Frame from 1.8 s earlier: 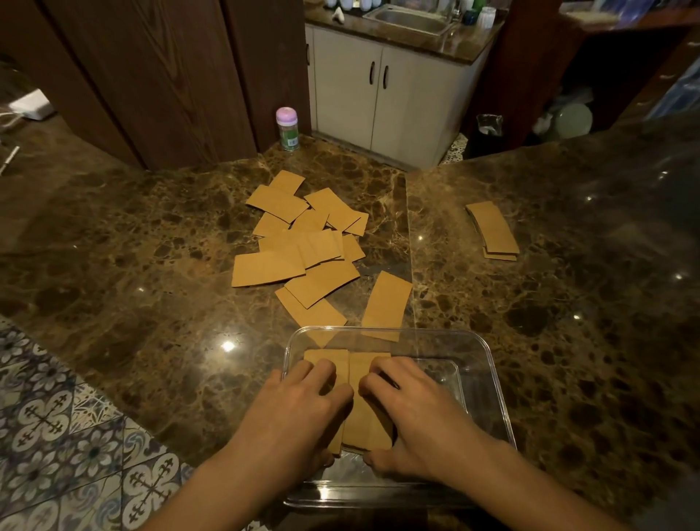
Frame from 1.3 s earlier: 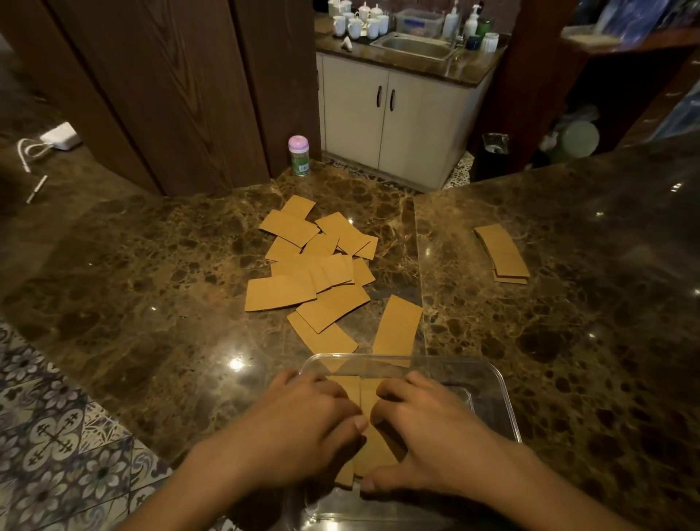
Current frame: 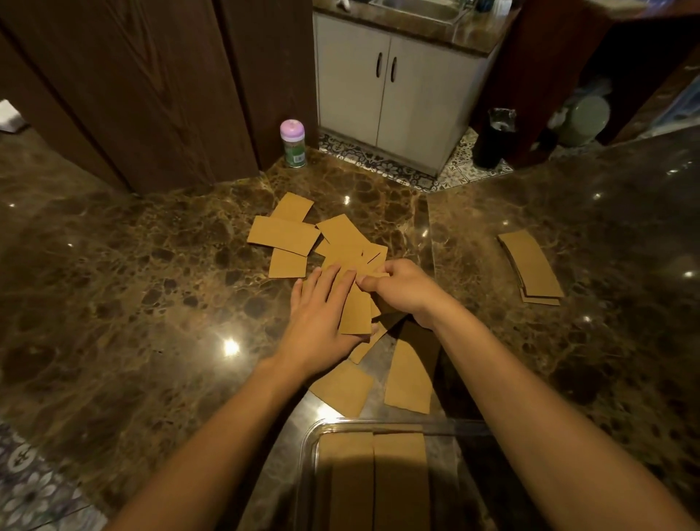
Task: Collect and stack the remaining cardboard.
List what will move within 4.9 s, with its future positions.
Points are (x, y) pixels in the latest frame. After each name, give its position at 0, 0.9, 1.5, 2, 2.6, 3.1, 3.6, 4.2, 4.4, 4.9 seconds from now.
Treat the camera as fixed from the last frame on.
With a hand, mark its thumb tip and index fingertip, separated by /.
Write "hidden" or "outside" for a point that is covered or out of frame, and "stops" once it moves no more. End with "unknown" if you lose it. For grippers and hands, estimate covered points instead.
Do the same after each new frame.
bunch of brown cardboard sleeves: (348, 296) (323, 240) (389, 275) (399, 292) (411, 292) (415, 292) (427, 298) (422, 297) (425, 301) (428, 303)
left hand: (377, 326)/(351, 272) (335, 240)/(326, 229) (369, 269)/(372, 255) (372, 301)/(380, 280) (356, 289)/(364, 270) (354, 273)/(363, 269) (388, 281)/(419, 277) (391, 275)/(409, 276) (398, 292)/(416, 282) (393, 292)/(395, 274)
right hand: (356, 279)/(364, 285) (386, 246)/(383, 254) (414, 273)/(406, 263) (421, 282)/(419, 266) (445, 284)/(446, 263) (452, 287)/(450, 266) (452, 286)/(452, 265) (439, 290)/(435, 268) (445, 288)/(440, 268) (470, 289)/(467, 267)

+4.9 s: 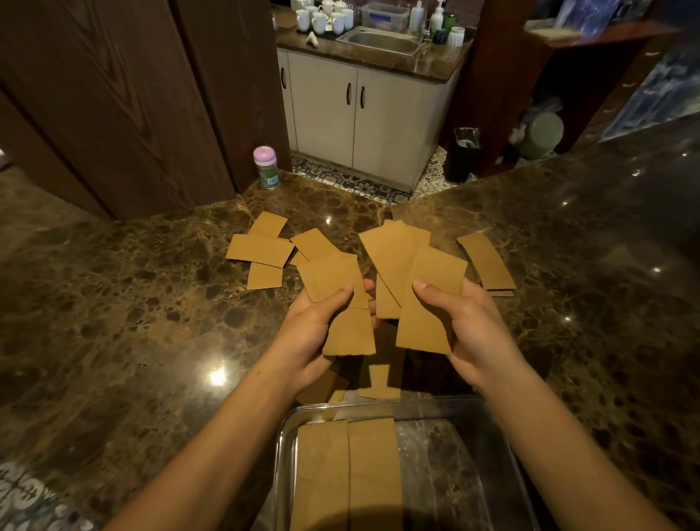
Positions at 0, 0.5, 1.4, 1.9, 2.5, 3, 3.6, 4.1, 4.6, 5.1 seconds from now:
bunch of brown cardboard sleeves: (383, 293) (376, 293) (374, 303) (369, 301) (371, 294) (353, 308) (356, 306) (362, 313) (357, 323) (362, 313)
left hand: (354, 288)/(357, 273) (359, 301)/(342, 271) (329, 260)/(364, 267) (341, 273)/(346, 268) (336, 275)/(352, 270) (338, 274)/(355, 270) (363, 298)/(356, 275) (347, 267)/(385, 282) (342, 255)/(382, 267) (351, 266)/(382, 263)
right hand: (418, 280)/(416, 261) (422, 282)/(421, 266) (382, 301)/(372, 281) (406, 286)/(399, 270) (430, 275)/(424, 276) (378, 305)/(364, 293) (406, 279)/(402, 266) (389, 285)/(370, 266) (345, 399)/(351, 316) (350, 375)/(367, 295)

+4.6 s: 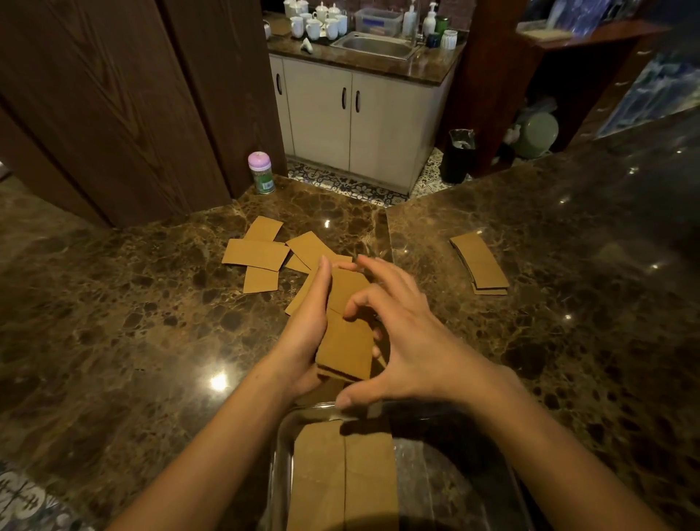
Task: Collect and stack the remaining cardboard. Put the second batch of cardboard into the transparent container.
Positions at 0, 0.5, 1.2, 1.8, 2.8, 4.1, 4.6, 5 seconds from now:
bunch of brown cardboard sleeves: (349, 323) (354, 314) (292, 309) (319, 313) (351, 318) (379, 385) (443, 473) (422, 472)
single brown cardboard sleeve: hidden hidden (373, 359) (386, 331) hidden hidden hidden hidden
left hand: (333, 257)/(373, 268) (343, 268)/(373, 264) (269, 267)/(300, 264) (340, 298)/(332, 270) (351, 271)/(369, 261) (369, 326)/(401, 327) outside/(388, 489) outside/(352, 528)
right hand: (338, 397)/(343, 316) (343, 375)/(358, 295) (370, 374)/(389, 320) (401, 328)/(412, 333) (359, 403)/(355, 323) (378, 488)/(382, 386) outside/(413, 453) outside/(401, 438)

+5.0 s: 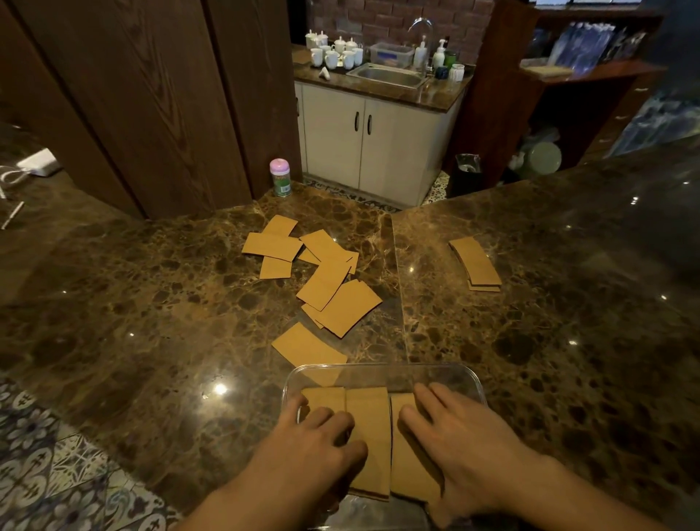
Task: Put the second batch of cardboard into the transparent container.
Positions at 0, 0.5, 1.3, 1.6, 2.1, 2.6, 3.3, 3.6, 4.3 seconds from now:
transparent plastic container: (388, 449) (388, 449) (389, 445) (392, 437) (386, 446) (385, 419) stops
brown cardboard stack: (323, 436) (323, 436) (321, 430) (325, 422) (320, 430) (321, 418) stops
brown cardboard stack: (369, 441) (368, 441) (368, 439) (370, 430) (368, 435) (368, 421) stops
bunch of brown cardboard sleeves: (416, 447) (412, 441) (412, 439) (413, 434) (412, 439) (412, 424) stops
bunch of brown cardboard sleeves: (339, 299) (339, 299) (339, 299) (339, 299) (339, 299) (334, 297) (335, 294) (367, 275) (389, 255)
single brown cardboard sleeve: (310, 351) (310, 351) (310, 351) (310, 351) (310, 351) (316, 353) (316, 340) (318, 294) (335, 271)
left hand: outside/(349, 478) outside/(346, 480) (344, 493)/(373, 427) (338, 459)/(374, 409) (362, 452)/(376, 426) (307, 363)/(328, 320) (322, 360)/(326, 311) (339, 299)/(329, 270) (344, 255)/(346, 250)
right hand: (426, 509)/(396, 403) (421, 489)/(403, 413) (413, 487)/(395, 410) (408, 482)/(396, 412) (382, 462)/(386, 415) (365, 327)/(325, 265) (341, 311)/(339, 290) (363, 269)/(355, 262) (392, 243)/(381, 233)

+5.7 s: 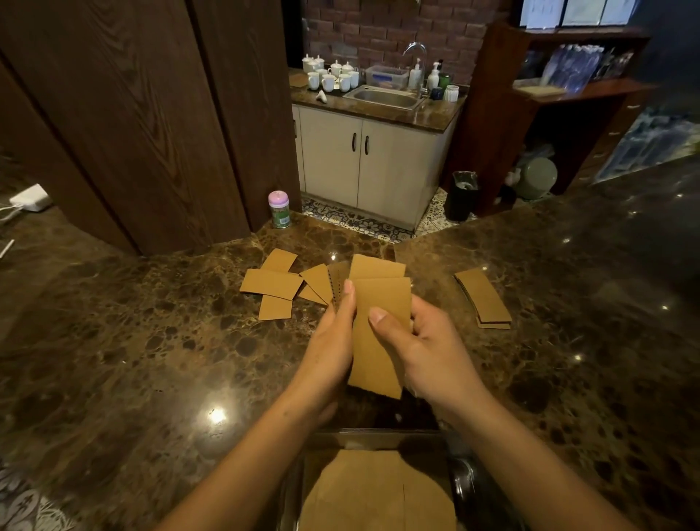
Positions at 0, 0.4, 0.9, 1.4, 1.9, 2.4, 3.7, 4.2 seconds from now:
bunch of brown cardboard sleeves: (377, 326) (380, 319) (379, 315) (363, 328) (365, 333) (371, 328) (339, 346) (364, 363)
left hand: (350, 272)/(370, 286) (348, 303)/(358, 304) (368, 340)/(361, 324) (335, 287)/(345, 281) (324, 289)/(328, 274) (357, 297)/(367, 297) (318, 291)/(369, 310) (383, 351)/(393, 336)
right hand: (377, 308)/(366, 290) (411, 300)/(400, 285) (398, 282)/(385, 274) (393, 322)/(390, 304) (397, 325)/(391, 304) (387, 315)/(381, 297) (413, 318)/(398, 296) (418, 390)/(373, 380)

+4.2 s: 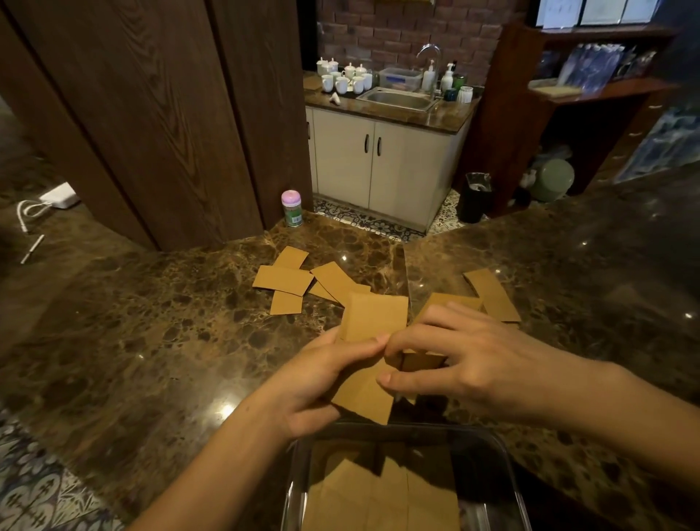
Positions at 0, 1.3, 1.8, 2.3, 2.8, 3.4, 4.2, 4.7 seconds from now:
bunch of brown cardboard sleeves: (370, 353) (371, 356) (370, 367) (451, 411) (401, 486) (332, 503) (330, 495) (329, 468)
left hand: (389, 342)/(399, 329) (358, 293)/(398, 293) (366, 301)/(402, 303) (416, 489)/(426, 462) outside outside outside (323, 344)/(303, 293)
right hand: (422, 380)/(379, 370) (373, 427)/(377, 358) (368, 445)/(370, 347) (456, 511)/(444, 386) outside/(398, 432) outside/(320, 472) outside/(328, 485) (332, 343)/(348, 334)

